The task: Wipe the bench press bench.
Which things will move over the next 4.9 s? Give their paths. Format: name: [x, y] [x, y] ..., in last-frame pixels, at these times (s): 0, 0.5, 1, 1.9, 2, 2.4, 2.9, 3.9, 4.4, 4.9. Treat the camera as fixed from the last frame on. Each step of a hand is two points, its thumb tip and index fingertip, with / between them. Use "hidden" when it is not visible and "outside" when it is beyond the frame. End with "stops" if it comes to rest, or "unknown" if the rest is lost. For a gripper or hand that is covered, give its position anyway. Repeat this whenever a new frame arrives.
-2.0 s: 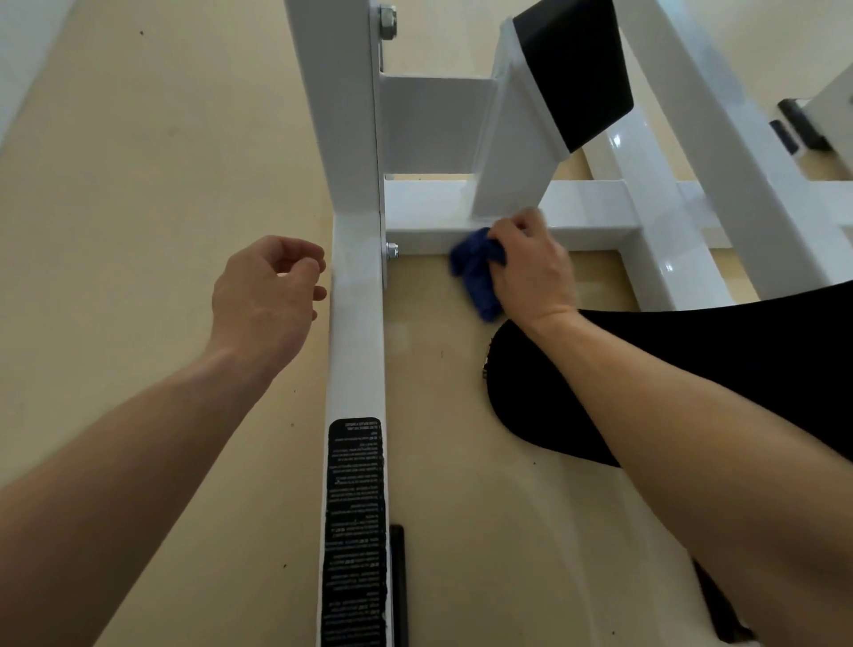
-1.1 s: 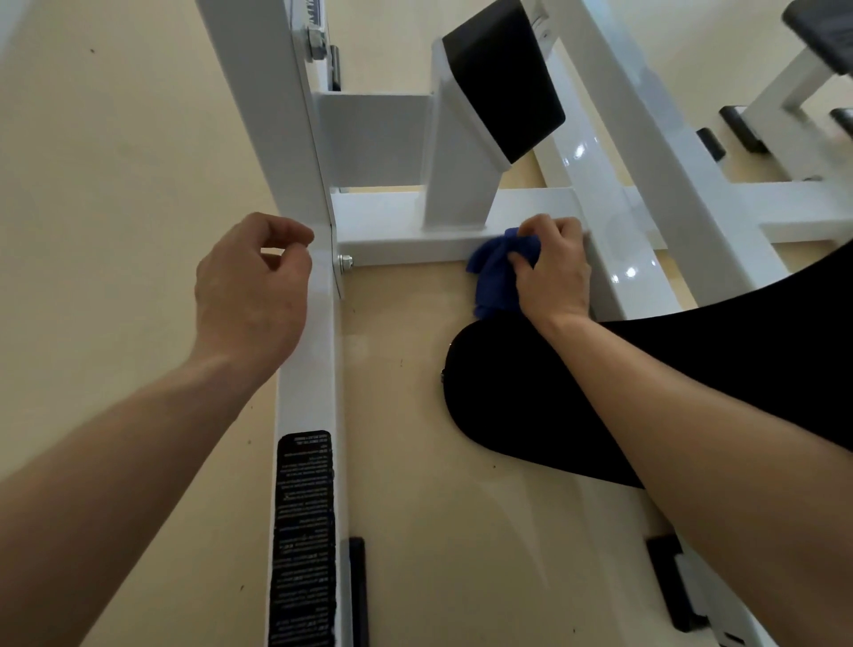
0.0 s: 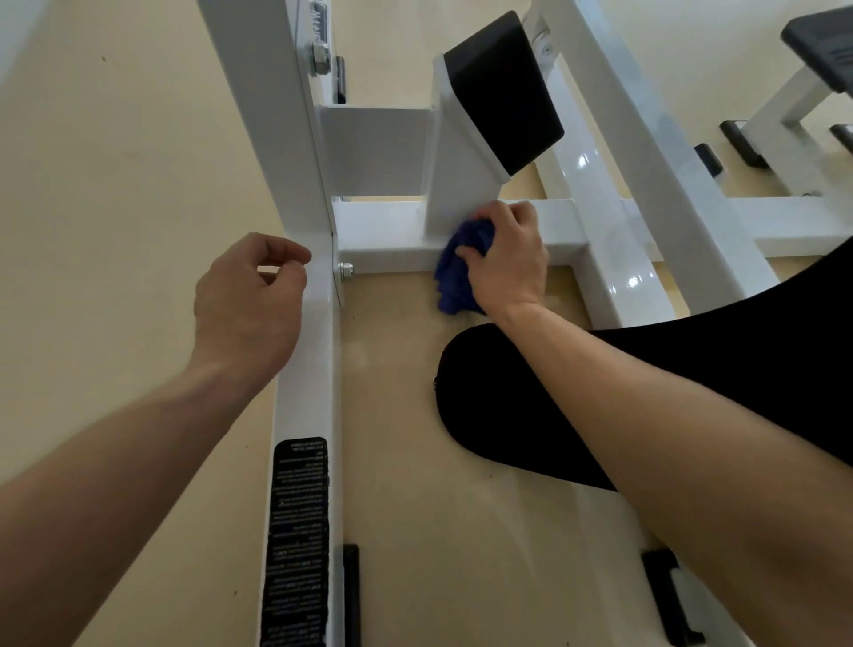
blue cleaning cloth: [461, 267] [448, 283] [288, 309] [300, 261] [295, 294] [276, 366] [319, 383] [316, 427] [369, 332] outside
left hand: [289, 260]/[307, 251] [269, 300]/[276, 289] [220, 294]/[228, 279] [276, 275]/[295, 261] [270, 308]/[289, 285] [262, 398]/[292, 401] [298, 366]/[281, 310] [290, 403]/[302, 367] [300, 300]/[316, 299] outside
right hand: [471, 243]/[482, 221] [448, 267]/[466, 243] [299, 262]/[332, 239] [304, 285]/[293, 241] [309, 321]/[287, 272] [286, 393]/[253, 354] [324, 384]/[330, 343] [324, 412]/[331, 382] [371, 312]/[385, 266] outside

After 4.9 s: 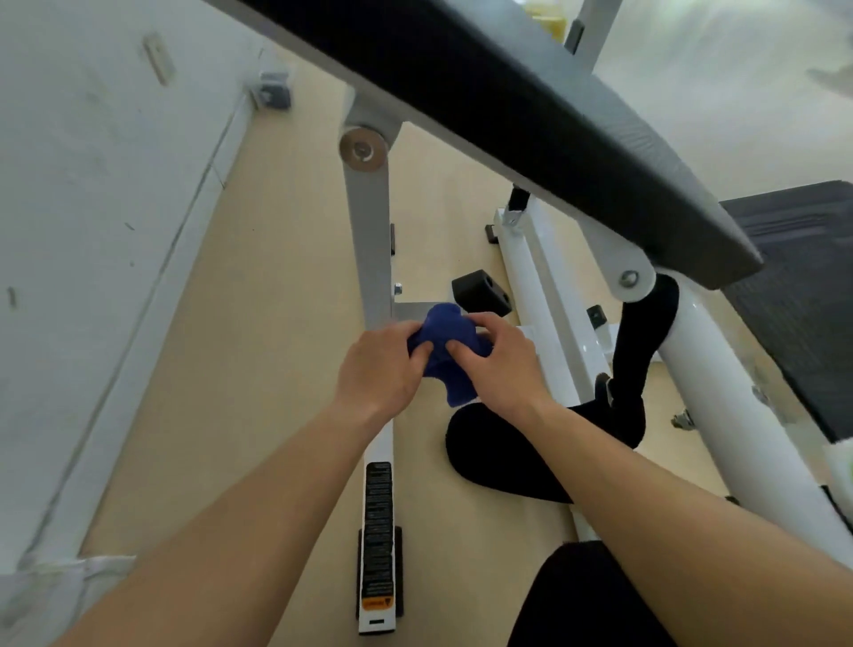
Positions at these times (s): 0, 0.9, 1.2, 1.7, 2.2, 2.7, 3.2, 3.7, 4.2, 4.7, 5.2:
blue cleaning cloth: [448, 347] [534, 434] [537, 451] [372, 514] hidden hidden hidden hidden hidden hidden outside
left hand: [425, 339]/[427, 338] [517, 419]/[531, 406] [513, 438]/[523, 425] [316, 488]/[344, 461] unknown
right hand: [453, 339]/[461, 316] [554, 426]/[569, 391] [551, 446]/[559, 416] [409, 489]/[406, 456] unknown

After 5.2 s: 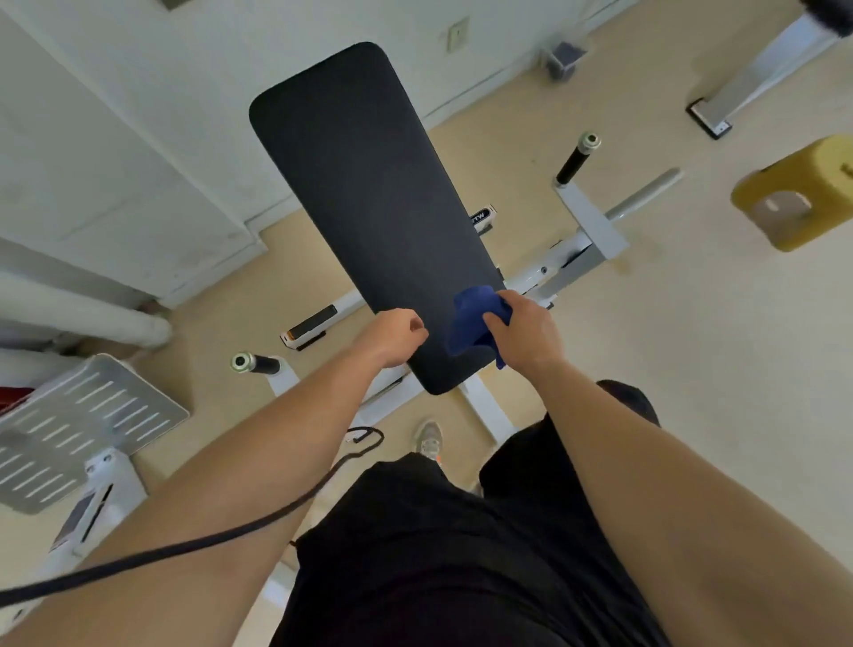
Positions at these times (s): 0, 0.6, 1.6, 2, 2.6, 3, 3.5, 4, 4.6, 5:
blue cleaning cloth: [476, 320] [411, 282] [386, 413] [355, 443] [319, 426] [315, 416] [298, 389] [331, 434] [325, 436] [338, 448]
left hand: [423, 327]/[421, 326] [393, 296]/[382, 298] [372, 422]/[366, 408] [352, 447]/[333, 449] [307, 437]/[290, 423] [307, 426]/[292, 410] [287, 394]/[277, 376] [317, 444]/[304, 427] [311, 446]/[301, 430] [329, 460]/[314, 448]
right hand: [493, 308]/[495, 293] [414, 268]/[402, 258] [386, 407]/[373, 405] [355, 438]/[341, 432] [321, 416]/[301, 420] [322, 409]/[308, 413] [301, 379]/[289, 378] [335, 427]/[323, 425] [324, 430]/[312, 430] [339, 440]/[323, 444]

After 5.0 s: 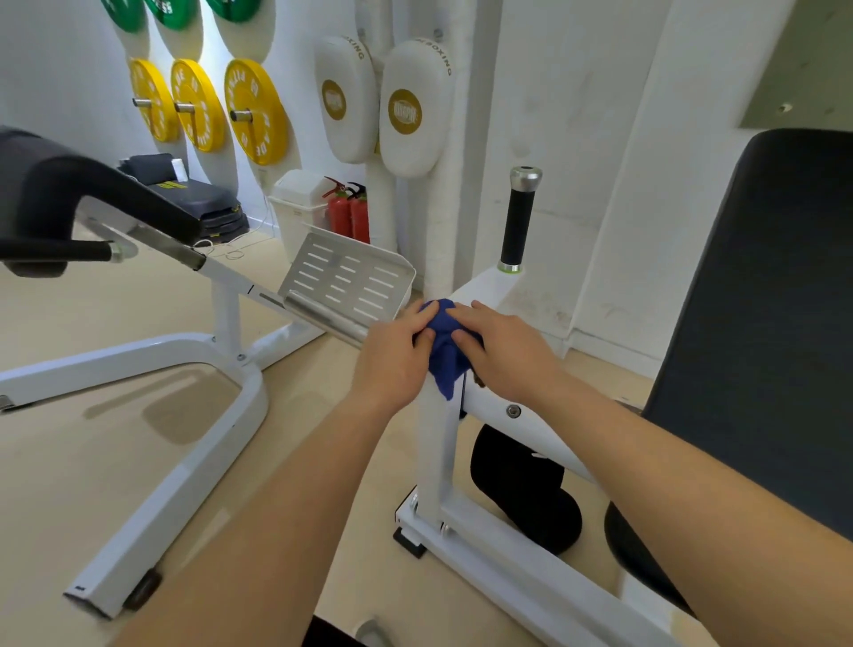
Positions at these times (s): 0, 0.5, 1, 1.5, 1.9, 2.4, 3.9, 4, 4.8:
blue cleaning cloth: [444, 344] [450, 380] [438, 430] [430, 470] [452, 452] [442, 456] [432, 394] stops
left hand: [425, 327]/[439, 298] [438, 389]/[427, 365] [432, 400]/[424, 385] [439, 402]/[448, 404] [422, 392]/[431, 398] [412, 384]/[413, 400] [426, 359]/[415, 378] [428, 364]/[439, 394] [424, 346]/[388, 385]
right hand: [461, 331]/[444, 319] [464, 390]/[469, 371] [462, 423]/[468, 393] [440, 425]/[448, 416] [492, 426]/[470, 421] [475, 438]/[468, 398] [442, 377]/[475, 338] [447, 380]/[478, 339] [450, 356]/[472, 323]

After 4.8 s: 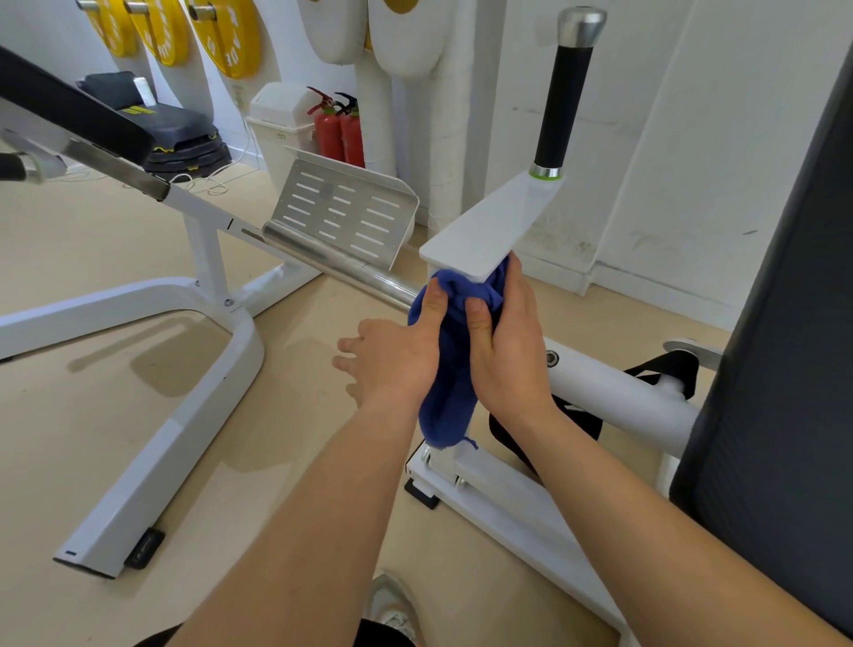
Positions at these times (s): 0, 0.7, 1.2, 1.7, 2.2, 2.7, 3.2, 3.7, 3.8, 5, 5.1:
blue cleaning cloth: [453, 344] [460, 312] [451, 337] [446, 386] [442, 388] [449, 392] [448, 442] [446, 443] [445, 443] [447, 433] [446, 427]
left hand: [437, 277]/[392, 330] [440, 279]/[451, 263] [435, 290]/[448, 274] [436, 352]/[439, 366] [439, 338]/[441, 344] [440, 353]/[444, 357] [433, 413]/[441, 418] [429, 413]/[440, 419] [430, 411]/[439, 421] [432, 397]/[441, 411] [429, 382]/[434, 399]
right hand: [472, 290]/[501, 245] [482, 277]/[499, 240] [475, 313]/[509, 270] [459, 372]/[486, 338] [469, 368]/[492, 340] [471, 390]/[482, 361] [469, 433]/[480, 406] [469, 428]/[470, 410] [464, 430]/[469, 408] [469, 412]/[466, 393] [470, 408]/[467, 385]

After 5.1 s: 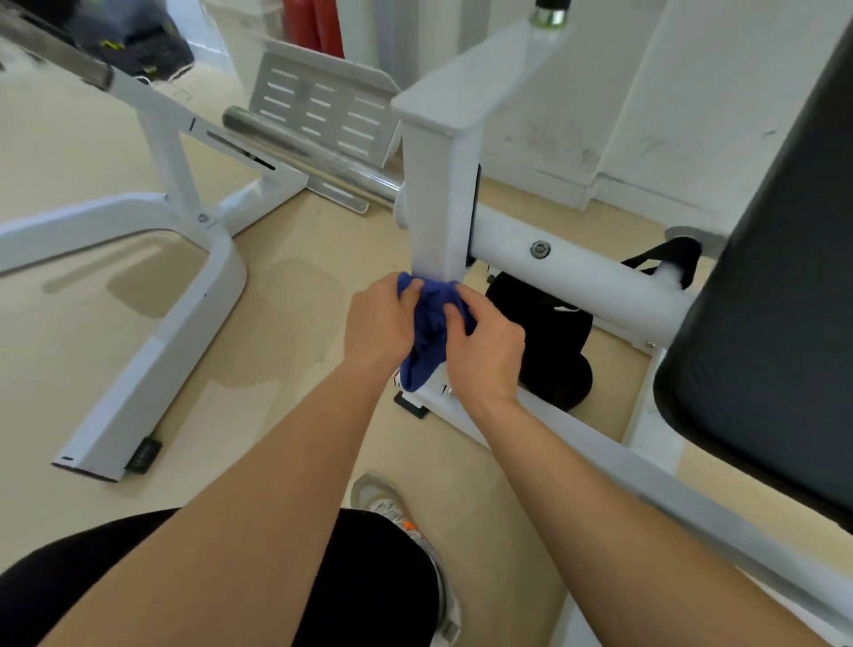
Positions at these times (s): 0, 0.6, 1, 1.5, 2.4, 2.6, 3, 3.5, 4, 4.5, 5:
blue cleaning cloth: [429, 326] [571, 256] [582, 233] [556, 257] [542, 234] [539, 227] [581, 262] [583, 261] [600, 275] [598, 278] [579, 266]
left hand: [412, 279]/[417, 298] [533, 187]/[507, 204] [540, 210]/[515, 183] [585, 277]/[536, 242] [549, 273]/[546, 224] [541, 245]/[543, 223] [548, 260]/[561, 233] [557, 265]/[560, 232] [586, 231]/[574, 248] [567, 243]/[567, 239] [550, 258]/[553, 237]
right hand: [454, 304]/[452, 282] [610, 170]/[624, 176] [622, 127]/[621, 144] [575, 233]/[556, 239] [565, 239]/[549, 235] [574, 231]/[571, 250] [568, 310]/[606, 258] [588, 296]/[626, 258] [586, 284]/[622, 249] [578, 299]/[617, 262] [579, 294]/[608, 253]

